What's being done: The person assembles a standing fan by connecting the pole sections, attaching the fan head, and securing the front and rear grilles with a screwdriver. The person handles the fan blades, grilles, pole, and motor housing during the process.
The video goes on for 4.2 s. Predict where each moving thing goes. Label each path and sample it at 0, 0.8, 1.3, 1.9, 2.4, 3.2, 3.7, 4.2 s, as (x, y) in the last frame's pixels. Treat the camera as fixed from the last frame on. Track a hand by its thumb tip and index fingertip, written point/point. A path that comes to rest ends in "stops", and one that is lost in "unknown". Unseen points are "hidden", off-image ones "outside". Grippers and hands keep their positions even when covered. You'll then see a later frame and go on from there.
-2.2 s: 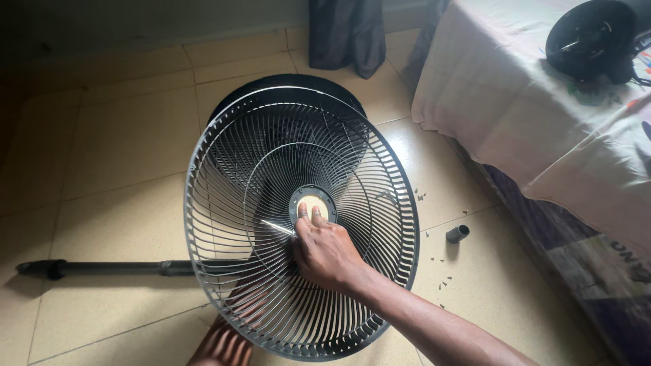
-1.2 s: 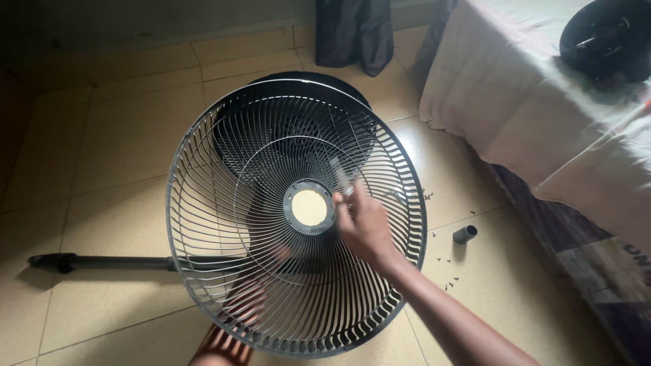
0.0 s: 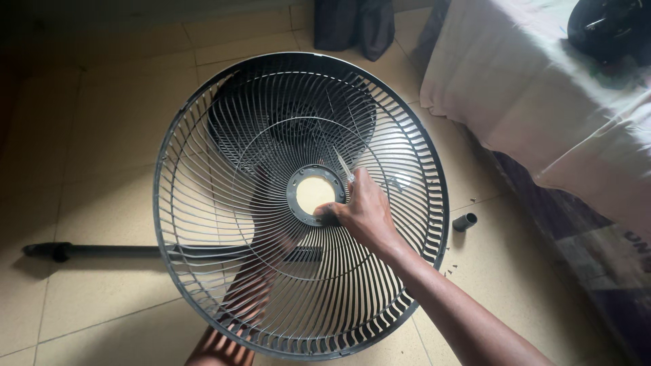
black wire fan grille with orange center badge: (311, 199) (278, 123) (318, 128) (314, 168) (310, 179) (307, 205) stops
small clear-handled screwdriver: (346, 169) (413, 139) (470, 114) hidden hidden hidden hidden hidden
left hand: (247, 190)/(289, 181) (230, 113)/(279, 112) (279, 138)/(209, 129) (203, 141)/(126, 143) (239, 153)/(146, 129) (307, 193)/(259, 158) (311, 197)/(265, 164) (317, 207)/(267, 163)
right hand: (315, 211)/(352, 186) (327, 227)/(311, 182) (453, 151)/(439, 134) (438, 200)/(422, 188) (433, 214)/(416, 200) (407, 229)/(391, 217) (401, 234)/(382, 218) (399, 230)/(380, 217)

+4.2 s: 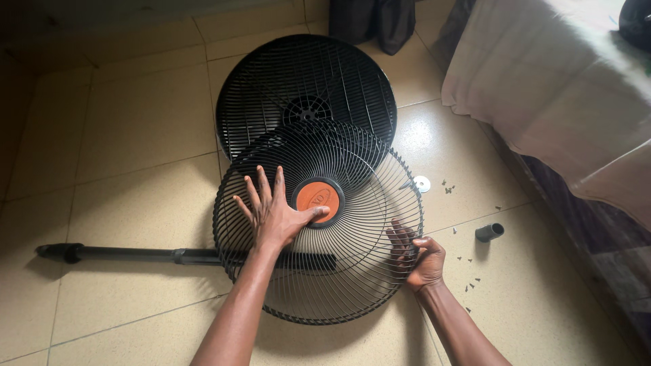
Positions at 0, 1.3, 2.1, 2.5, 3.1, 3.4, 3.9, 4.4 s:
black wire fan grille with orange center badge: (318, 211) (318, 212) (308, 215) (304, 216) (310, 211) stops
small clear-handled screwdriver: hidden hidden (453, 221) (360, 183) (360, 172) (358, 167) (363, 164) (364, 160)
left hand: (329, 213)/(276, 165) (318, 202)/(265, 163) (184, 193)/(184, 210) (205, 187)/(183, 218) (222, 177)/(198, 192) (221, 176)/(176, 186) (222, 174)/(177, 194) (222, 171)/(179, 188)
right hand: (417, 240)/(396, 224) (418, 238)/(399, 224) (425, 215)/(428, 220) (311, 219)/(356, 192) (308, 209)/(354, 193) (308, 210)/(353, 191) (319, 194)/(354, 184) (324, 183)/(362, 175)

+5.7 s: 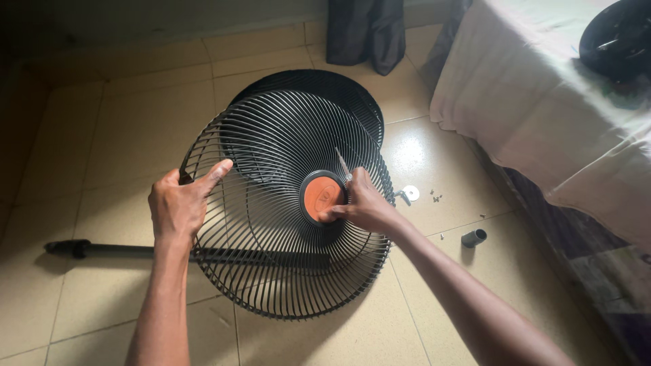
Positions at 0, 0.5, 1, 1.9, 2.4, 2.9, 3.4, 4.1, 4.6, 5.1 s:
black wire fan grille with orange center badge: (307, 201) (308, 199) (308, 200) (318, 183) (272, 3) (320, 170) (312, 190) stops
small clear-handled screwdriver: (345, 167) (358, 157) (362, 163) (399, 168) (483, 103) (440, 194) (417, 225) (415, 223) (414, 230) (414, 228)
left hand: (228, 163)/(192, 193) (231, 162)/(191, 191) (232, 163)/(195, 188) (225, 145)/(223, 159) outside (322, 260)/(318, 264) (322, 287)/(301, 262) (328, 227)/(321, 204) stops
right hand: (322, 218)/(351, 185) (334, 197)/(356, 178) (337, 197)/(365, 177) (383, 159)/(391, 171) (490, 79)/(463, 92) (416, 198)/(416, 196) (391, 239)/(395, 224) (395, 234)/(397, 228) (390, 242)/(393, 231) (390, 243)/(394, 232)

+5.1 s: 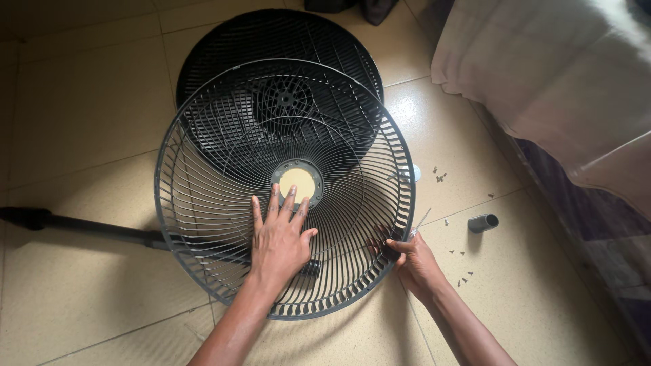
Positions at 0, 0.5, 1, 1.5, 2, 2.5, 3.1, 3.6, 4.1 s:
black wire fan grille with orange center badge: (292, 187) (292, 188) (296, 195) (300, 201) stops
small clear-handled screwdriver: (418, 225) (417, 225) (421, 221) (463, 200) (376, 178) (379, 206) (368, 237) (369, 226) (368, 224)
left hand: (315, 230)/(305, 197) (316, 230)/(305, 197) (317, 233)/(307, 202) (149, 218)/(146, 219) (181, 311)/(187, 303) (170, 258)/(167, 254) (321, 200)/(322, 196) stops
right hand: (389, 243)/(393, 229) (389, 242)/(394, 226) (395, 237)/(398, 225) (430, 195)/(451, 200) (352, 184)/(367, 187) (386, 213)/(393, 218) (373, 248)/(381, 248) (379, 235)/(384, 233) (382, 231)/(382, 225)

